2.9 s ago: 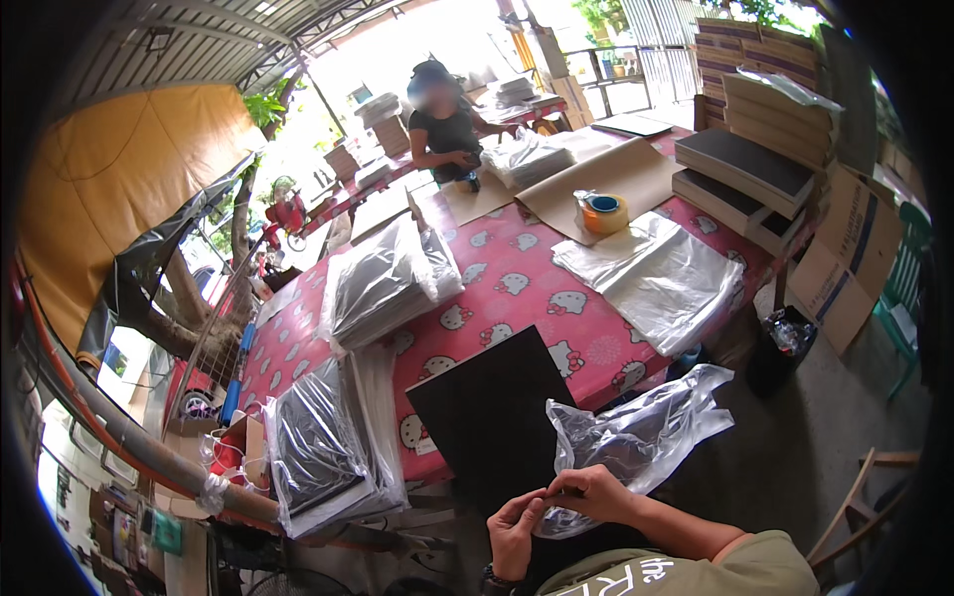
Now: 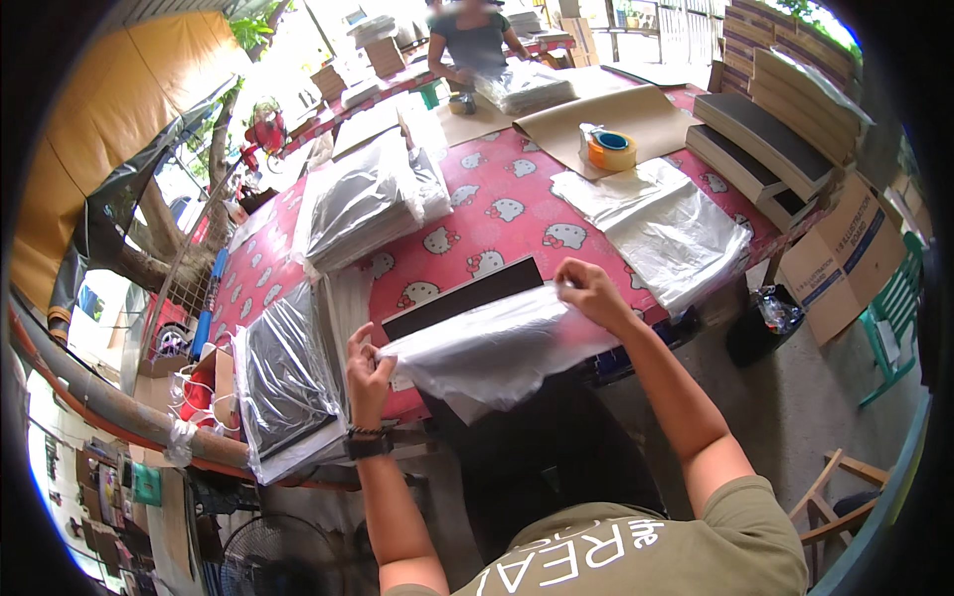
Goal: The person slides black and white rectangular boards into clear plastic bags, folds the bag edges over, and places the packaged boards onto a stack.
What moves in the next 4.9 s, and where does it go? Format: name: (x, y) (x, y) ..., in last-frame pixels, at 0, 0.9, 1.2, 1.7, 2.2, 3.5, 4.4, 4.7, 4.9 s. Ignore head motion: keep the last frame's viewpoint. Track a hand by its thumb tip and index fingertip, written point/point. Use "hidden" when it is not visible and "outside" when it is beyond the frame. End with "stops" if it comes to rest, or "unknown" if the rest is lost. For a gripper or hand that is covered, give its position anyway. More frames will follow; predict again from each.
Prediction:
clear plastic bag: (484, 350) (489, 388) (483, 385) (488, 368) (491, 371) (495, 382) (496, 381) (505, 386) (495, 388)
left hand: (390, 359)/(368, 326) (357, 384)/(378, 378) (413, 425)/(418, 415) (469, 471)/(468, 465) (439, 457)/(447, 465) (459, 499)/(462, 503) (484, 499)/(471, 497) (493, 498)/(466, 486) (542, 504)/(511, 470)
right hand: (560, 293)/(559, 282) (577, 321)/(555, 311) (592, 363)/(579, 354) (604, 425)/(600, 423) (608, 433)/(605, 430) (601, 439)/(606, 436) (604, 440)/(606, 432) (612, 451)/(611, 444) (596, 471)/(593, 468)

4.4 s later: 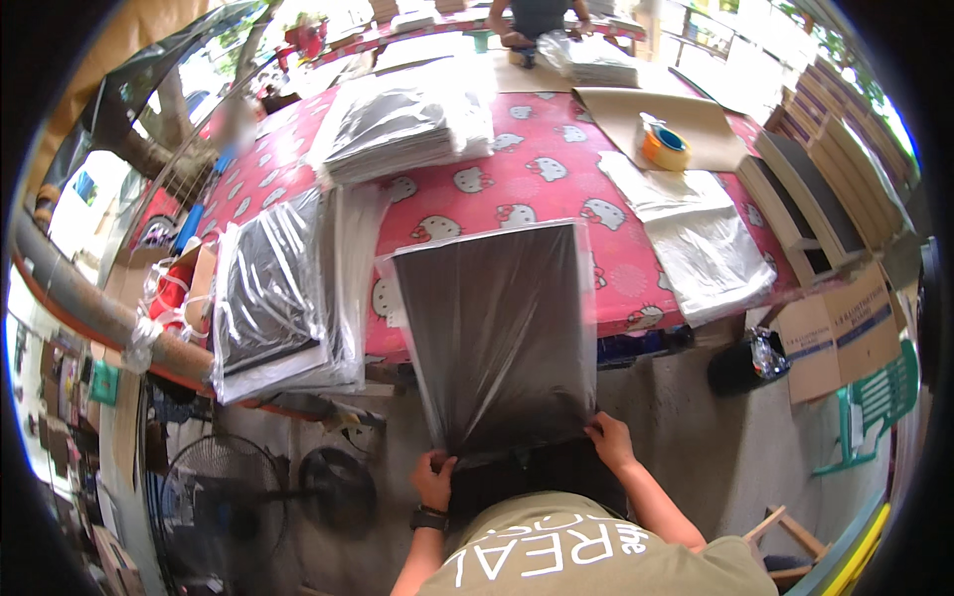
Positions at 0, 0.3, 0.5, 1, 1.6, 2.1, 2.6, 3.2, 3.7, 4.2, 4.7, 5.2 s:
black and white rectangular board: (499, 340) (509, 346) (500, 346) (483, 306) (255, 235) (283, 268) (270, 284) (256, 306) (278, 290) stops
clear plastic bag: (499, 340) (509, 346) (500, 346) (483, 306) (255, 235) (283, 268) (270, 284) (256, 306) (278, 290) stops
clear plastic bag: hidden hidden hidden hidden hidden hidden hidden hidden (717, 248) (713, 247) (710, 252) (694, 269)
left hand: (454, 458)/(440, 453) (464, 460)/(439, 441) (512, 478)/(491, 435) (498, 439)/(492, 404) (214, 352)/(219, 341) (255, 330)/(261, 321) (255, 340)/(263, 334) (251, 390)/(231, 394) (292, 343)/(288, 337) (341, 361)/(334, 353) (385, 390)/(379, 371) (425, 398)/(415, 377)
right hand: (588, 429)/(592, 421) (592, 442)/(594, 434) (575, 459)/(573, 454) (539, 496)/(537, 490) (403, 367)/(388, 351) (345, 361)/(346, 319) (413, 426)/(397, 391) (570, 421)/(565, 414) (629, 362)/(628, 354) (689, 309)/(691, 303) (698, 297)/(702, 292) (615, 349)/(608, 344)

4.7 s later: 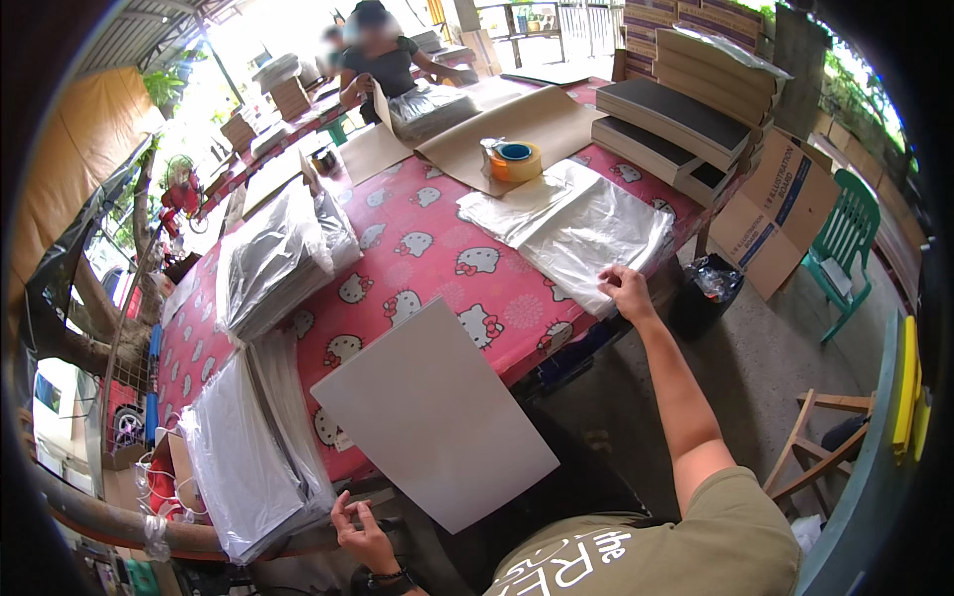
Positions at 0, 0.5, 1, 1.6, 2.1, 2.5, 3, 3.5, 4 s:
clear plastic bag: (589, 238) (567, 274) (530, 443) (507, 450) (490, 478) (538, 497) (517, 469) (517, 523) (545, 480)
left hand: (358, 508)/(346, 494) (388, 503)/(372, 489) (466, 458)/(466, 454) (442, 449)/(455, 448) (452, 483)/(434, 473) (485, 494)/(480, 483) (403, 545)/(383, 506) (419, 511)/(432, 509) (442, 533)/(454, 523)
right hand: (601, 284)/(603, 277) (537, 382)/(527, 380) (464, 433)/(471, 423) (470, 442)/(477, 439) (494, 401)/(488, 417) (463, 479)/(470, 473) (472, 500)/(473, 490) (514, 524)/(507, 522) (586, 321)/(566, 321)

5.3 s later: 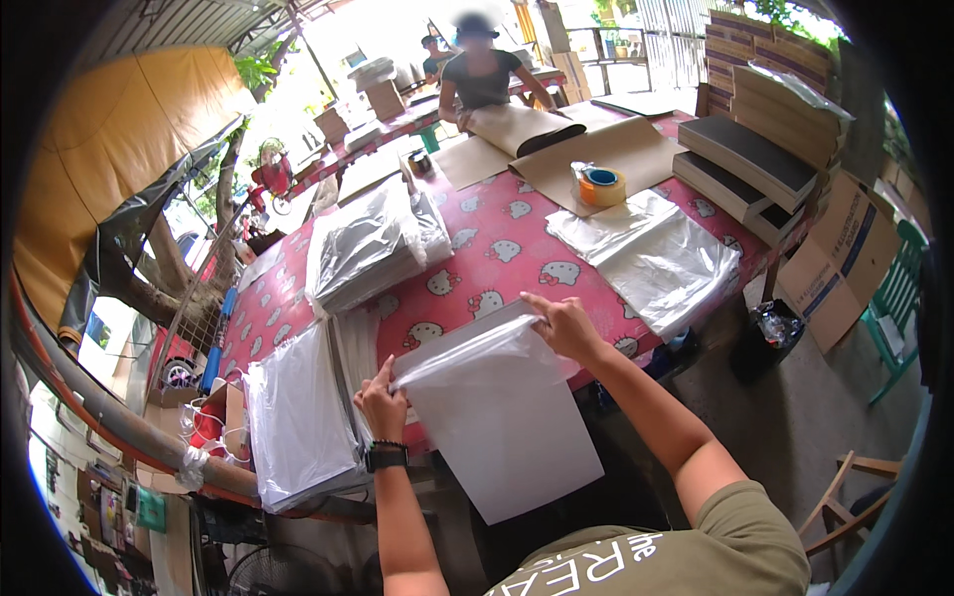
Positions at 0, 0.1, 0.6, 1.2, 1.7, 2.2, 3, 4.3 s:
black and white rectangular board: (499, 417) (501, 417) (499, 441) (501, 418) (503, 417) (500, 413) (503, 420) (293, 427)
clear plastic bag: (477, 361) (482, 370) (498, 433) (500, 417) (502, 416) (500, 412) (503, 420) (293, 428)
left hand: (399, 385)/(388, 358) (399, 390)/(386, 366) (371, 431)/(380, 434) (476, 516)/(476, 519) (479, 527)/(472, 525) (478, 503)/(467, 501) (504, 525)/(490, 513) (368, 440)/(362, 439)
right hand: (532, 324)/(525, 293) (543, 334)/(532, 299) (571, 344)/(571, 353) (610, 461)/(608, 458) (609, 477)/(614, 466) (608, 480)/(611, 467) (607, 483)/(612, 468) (601, 469)/(594, 464)

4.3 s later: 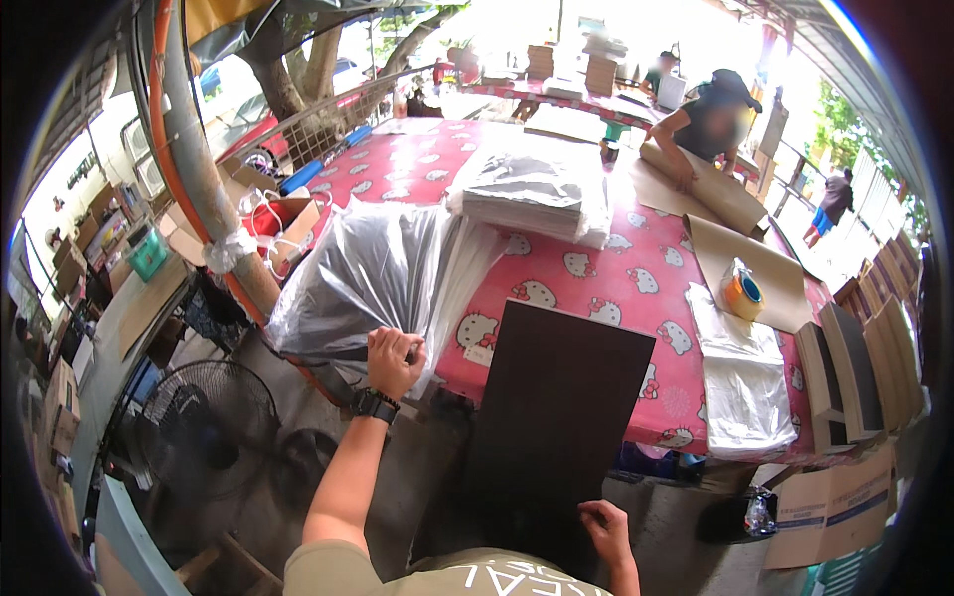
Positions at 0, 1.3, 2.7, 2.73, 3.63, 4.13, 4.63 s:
black and white rectangular board: (362, 283) (392, 278) stops
clear plastic bag: (362, 283) (392, 278) stops
clear plastic bag: (745, 380) (745, 380) (751, 401) (751, 400) (642, 519) (619, 487) (649, 488)
left hand: (421, 345)/(416, 340) (395, 335)/(392, 328) (419, 416)/(418, 431) (421, 415)/(420, 430) (564, 475)/(567, 473) (545, 452)/(536, 461) (550, 459)/(548, 468)
right hand: (585, 515)/(583, 507) (564, 511)/(562, 502) (722, 421)/(721, 427) (725, 420)/(721, 426) (570, 463)/(577, 462) (565, 465)/(569, 461) (563, 468)/(565, 463)

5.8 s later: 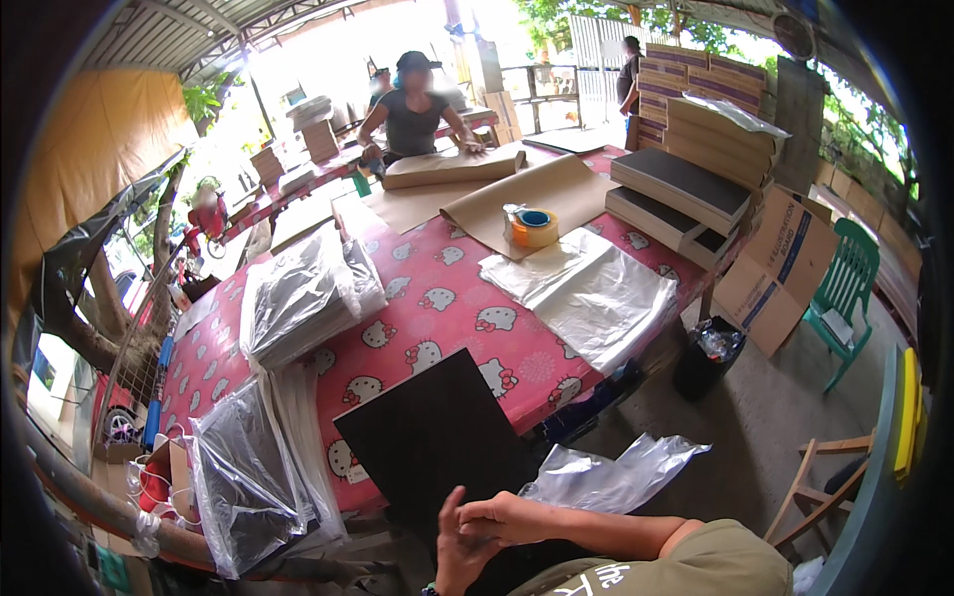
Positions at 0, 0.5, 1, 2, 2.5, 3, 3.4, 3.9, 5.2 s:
clear plastic bag: (604, 480) (504, 519) (524, 500) (469, 498) (460, 539) (494, 510) (460, 466) (431, 428) (446, 462)
left hand: (507, 538)/(475, 499) (364, 540)/(375, 522) (447, 587)/(456, 579) (360, 537)/(369, 523) (357, 537)/(376, 520) (362, 559)/(394, 552) (351, 485)/(335, 451) (345, 447)/(335, 425) (427, 555)/(430, 556)
right hand: (473, 521)/(470, 517) (519, 527)/(496, 513) (576, 415)/(565, 394) (567, 446)/(523, 454) (548, 528)/(522, 542) (576, 463)/(540, 478) (520, 391)/(506, 384) (479, 373)/(476, 350) (564, 496)/(559, 492)

